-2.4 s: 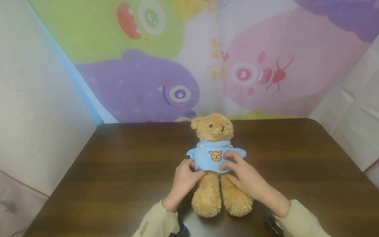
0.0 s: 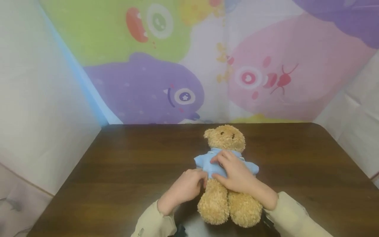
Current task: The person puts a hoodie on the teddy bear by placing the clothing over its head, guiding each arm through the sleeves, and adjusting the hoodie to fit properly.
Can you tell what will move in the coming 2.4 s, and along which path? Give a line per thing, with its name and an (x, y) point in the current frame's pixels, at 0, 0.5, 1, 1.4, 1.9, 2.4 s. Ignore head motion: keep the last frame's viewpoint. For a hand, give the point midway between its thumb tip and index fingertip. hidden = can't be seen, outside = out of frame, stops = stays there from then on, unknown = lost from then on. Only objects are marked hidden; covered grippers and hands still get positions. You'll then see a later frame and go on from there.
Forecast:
left hand: (198, 180) (195, 162) (202, 172) (202, 173) (204, 171) (200, 171)
right hand: (209, 166) (208, 169) (210, 168) (208, 170) (203, 179) (207, 171)

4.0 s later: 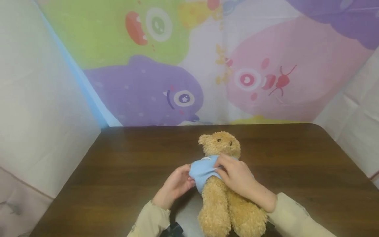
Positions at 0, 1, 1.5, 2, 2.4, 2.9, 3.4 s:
tan plush teddy bear: (224, 183) (227, 183) (223, 184) (223, 185) (222, 187) (221, 187) (214, 187)
left hand: (191, 167) (197, 166) (192, 161) (195, 159) (188, 158) (190, 159) (187, 160)
right hand: (211, 166) (204, 168) (209, 170) (202, 168) (206, 168) (200, 174) (200, 181)

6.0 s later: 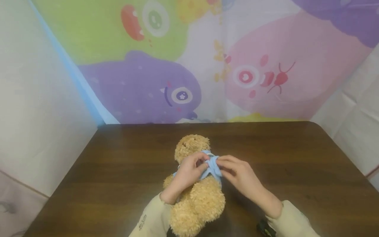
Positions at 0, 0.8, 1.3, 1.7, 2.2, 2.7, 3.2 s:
tan plush teddy bear: (198, 184) (206, 183) (208, 183) (210, 183) (213, 184) (216, 178) (215, 172)
light blue toy hoodie: (211, 168) (215, 170) (220, 176) (221, 173) (215, 171) (213, 162) (214, 161)
left hand: (207, 161) (209, 167) (218, 160) (219, 160) (209, 170) (198, 163) (196, 169)
right hand: (214, 165) (229, 151) (222, 153) (228, 149) (215, 169) (225, 161) (228, 168)

